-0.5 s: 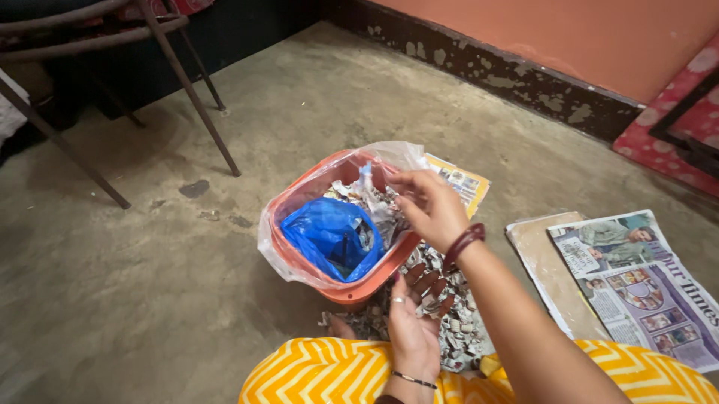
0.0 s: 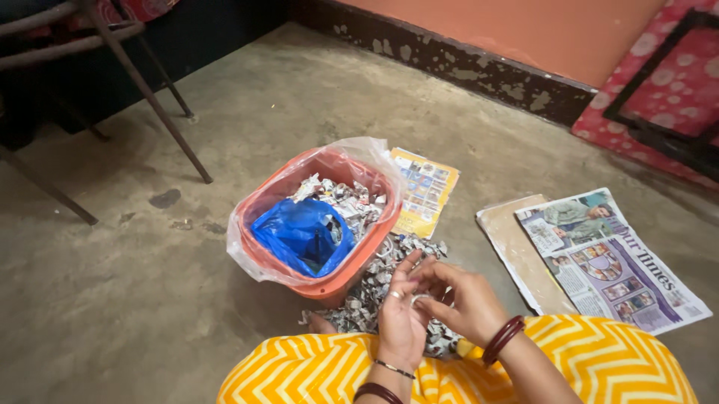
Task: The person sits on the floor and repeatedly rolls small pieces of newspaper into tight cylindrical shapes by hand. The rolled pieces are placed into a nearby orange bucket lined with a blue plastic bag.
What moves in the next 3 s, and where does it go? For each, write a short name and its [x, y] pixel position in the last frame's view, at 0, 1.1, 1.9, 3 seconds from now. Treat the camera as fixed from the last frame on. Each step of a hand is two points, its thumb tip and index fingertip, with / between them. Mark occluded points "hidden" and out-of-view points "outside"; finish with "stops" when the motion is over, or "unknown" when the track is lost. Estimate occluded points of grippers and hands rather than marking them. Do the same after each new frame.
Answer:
small thin paper scrap: [418, 299] [446, 280] [382, 182] hidden
pile of crumpled newspaper pieces: [388, 286] [388, 286] [388, 286] [418, 293]
left hand: [412, 284]/[417, 254] [432, 291]/[424, 268] [362, 273]/[371, 257] [411, 284]/[416, 271]
right hand: [423, 305]/[415, 279] [454, 284]/[450, 279] [386, 185]/[383, 184] [438, 328]/[428, 312]

